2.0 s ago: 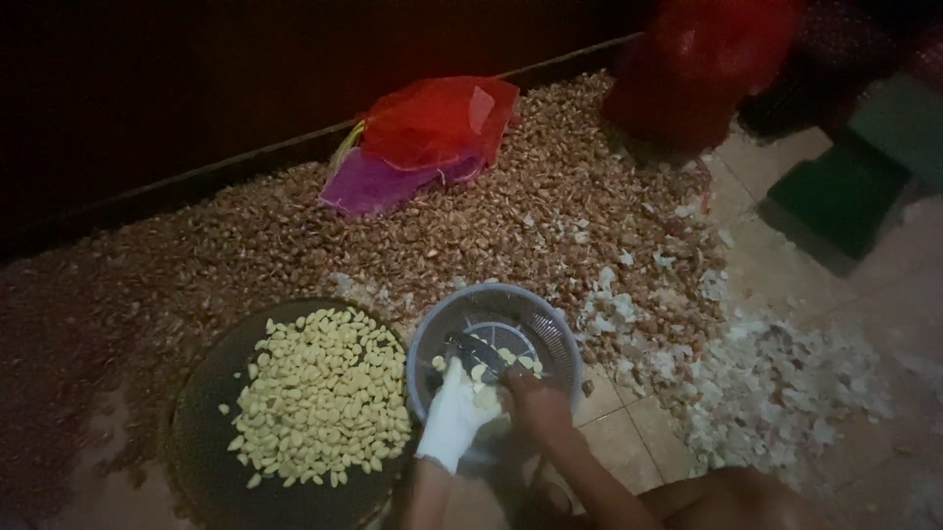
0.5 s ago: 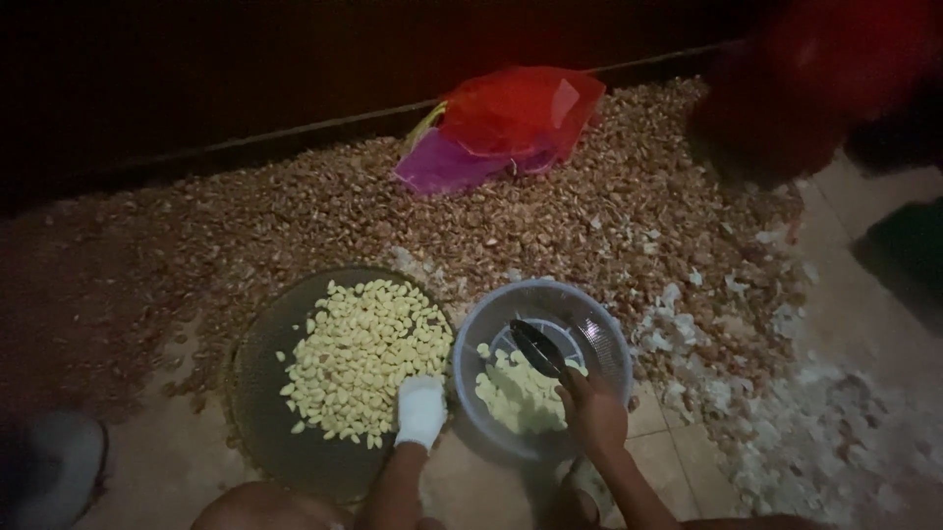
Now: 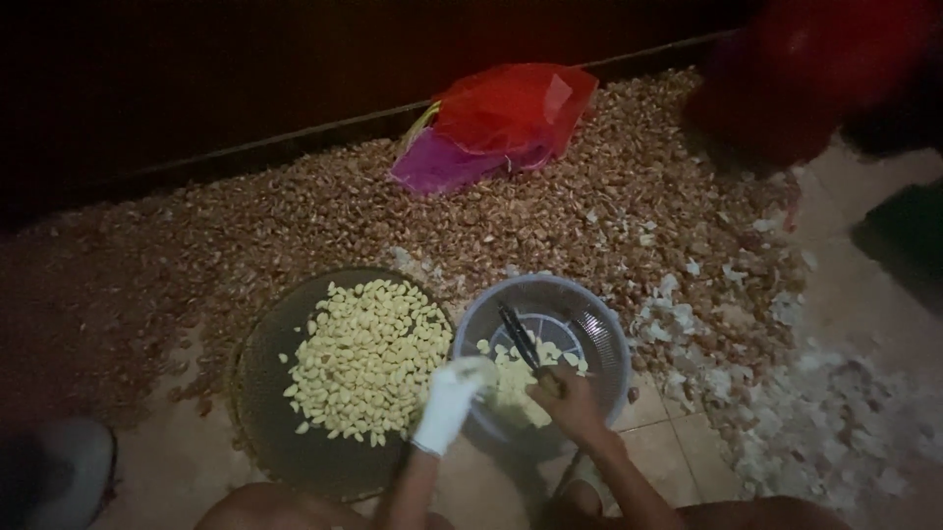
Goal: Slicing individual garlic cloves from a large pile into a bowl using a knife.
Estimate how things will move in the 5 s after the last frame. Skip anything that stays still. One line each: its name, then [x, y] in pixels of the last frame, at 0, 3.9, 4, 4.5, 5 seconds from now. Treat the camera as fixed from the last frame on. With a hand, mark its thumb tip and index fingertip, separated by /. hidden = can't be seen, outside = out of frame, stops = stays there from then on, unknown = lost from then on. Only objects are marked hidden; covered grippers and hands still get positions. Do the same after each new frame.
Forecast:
dark-bladed knife: [523, 342] [530, 343] [529, 342] [531, 352] [545, 349]
handful of peeled garlic cloves: [480, 377] [526, 366] [526, 369] hidden hidden
left hand: [481, 378]/[487, 365] [496, 352]/[516, 354] [512, 354]/[528, 365] [522, 376]/[523, 373] [455, 369]/[452, 352]
right hand: [532, 391]/[542, 377] [550, 385]/[556, 374] [551, 387]/[557, 370] [560, 394]/[562, 370] [572, 390]/[576, 369]

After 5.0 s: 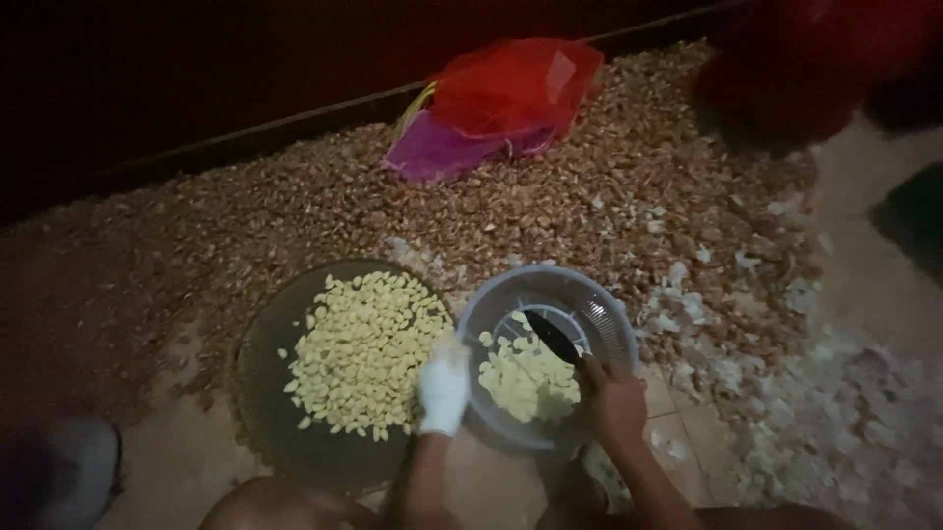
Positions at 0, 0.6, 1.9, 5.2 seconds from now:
dark-bladed knife: [554, 339] [546, 338] [510, 352] [528, 347]
handful of peeled garlic cloves: hidden hidden [506, 382] [527, 366]
left hand: [463, 358]/[460, 341] [418, 390]/[417, 388] [501, 388]/[514, 383] [523, 373]/[511, 343]
right hand: [581, 380]/[585, 359] [570, 380]/[580, 356] [532, 396]/[537, 370] [552, 389]/[556, 377]

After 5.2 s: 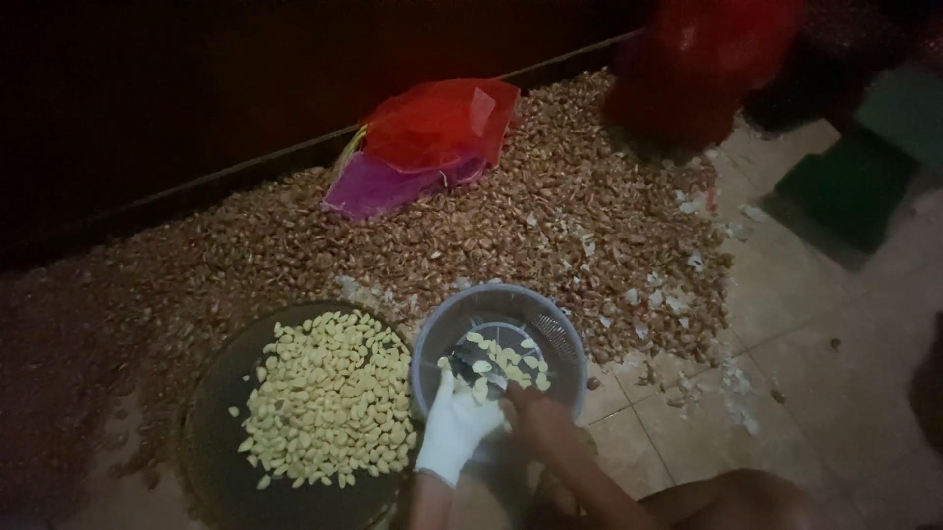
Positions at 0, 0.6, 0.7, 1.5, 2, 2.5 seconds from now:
left hand: [477, 396]/[463, 369] [474, 378]/[481, 381] [479, 390]/[480, 378] [393, 442]/[391, 447] [475, 433]/[477, 415] [474, 410]/[471, 387]
right hand: [507, 407]/[511, 395] [513, 409]/[511, 379] [518, 413]/[515, 377] [517, 401]/[522, 377] [486, 416]/[489, 427] [495, 408]/[495, 406]

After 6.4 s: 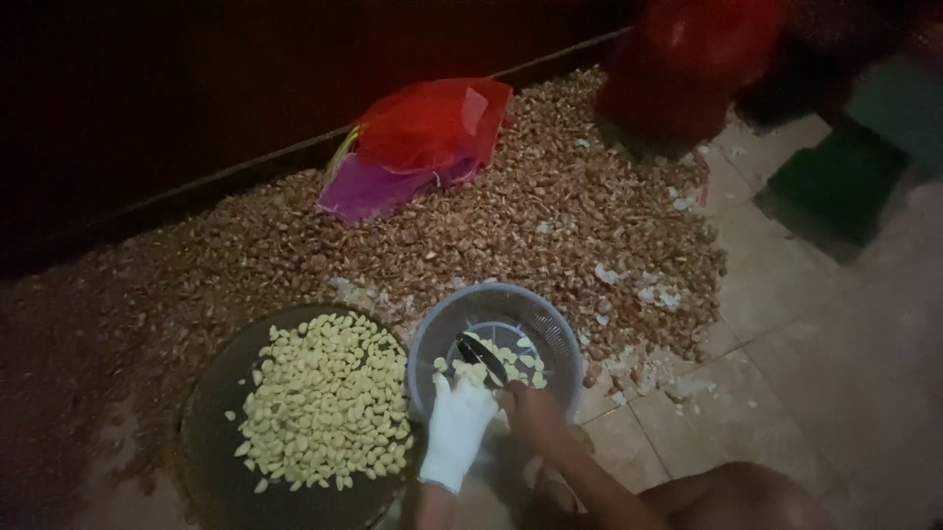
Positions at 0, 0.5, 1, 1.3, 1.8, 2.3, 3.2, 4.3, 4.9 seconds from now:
dark-bladed knife: [483, 359] [481, 363] [486, 351] [480, 354] [486, 358] [488, 361] [488, 351] [456, 391] [454, 392]
left hand: [470, 401]/[467, 396] [429, 374]/[463, 382] [482, 378]/[484, 385] [488, 375]/[489, 381] [468, 403]/[454, 391] [354, 406]/[346, 401] [352, 414]/[344, 411] [420, 380]/[449, 366] [424, 387]/[446, 380]
right hand: [503, 397]/[506, 397] [502, 401]/[506, 398] [514, 394]/[517, 372] [512, 396]/[510, 375] [518, 395]/[517, 370] [515, 397]/[520, 379] [509, 389]/[515, 373] [488, 430]/[487, 425] [484, 430]/[483, 418]

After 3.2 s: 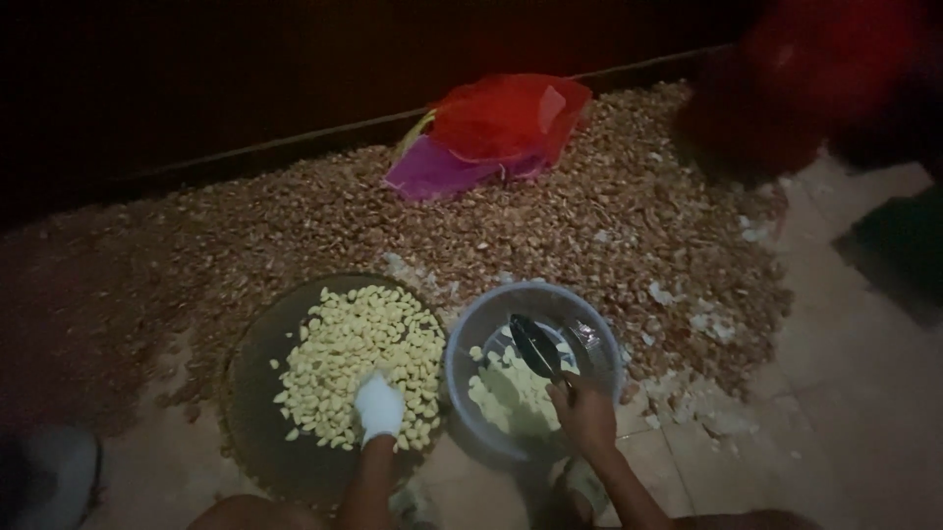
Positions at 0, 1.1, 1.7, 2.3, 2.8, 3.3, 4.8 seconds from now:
dark-bladed knife: [536, 349] [499, 382] [497, 383] [499, 382] [503, 380] [505, 379] [541, 357]
left hand: [391, 386]/[383, 382] [465, 365]/[495, 357] [468, 373]/[490, 370] [469, 373]/[496, 379] [493, 384]/[488, 359] [475, 364]/[503, 356] [398, 368]/[395, 355]
right hand: [552, 391]/[560, 376] [526, 427]/[525, 422] [522, 426]/[522, 414] [526, 432]/[527, 422] [531, 433]/[527, 417] [530, 423]/[532, 421] [561, 399]/[571, 383]

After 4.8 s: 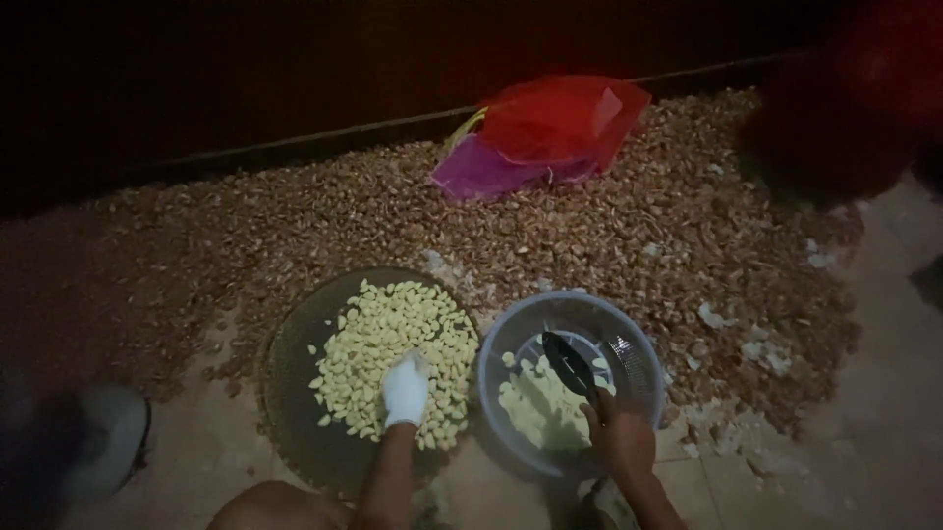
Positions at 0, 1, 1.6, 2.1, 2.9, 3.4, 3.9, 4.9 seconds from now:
dark-bladed knife: [569, 365] [545, 358] [540, 368] [539, 381] [544, 381] [541, 383] [560, 367] [547, 382]
handful of peeled garlic cloves: hidden [524, 392] [528, 391] [531, 390] [539, 396] [536, 398] [550, 384] [539, 392]
left hand: [424, 362]/[422, 349] [520, 403]/[525, 384] [522, 402]/[530, 393] [527, 400]/[519, 368] [508, 366]/[541, 374] [526, 388]/[537, 374] [539, 391]/[536, 363] [510, 365]/[542, 366]
right hand: [587, 409]/[598, 394] [547, 415]/[556, 415] [556, 425]/[559, 404] [557, 441]/[561, 416] [567, 429]/[561, 419] [570, 432]/[560, 413] [578, 412]/[578, 405] [567, 439]/[560, 417]

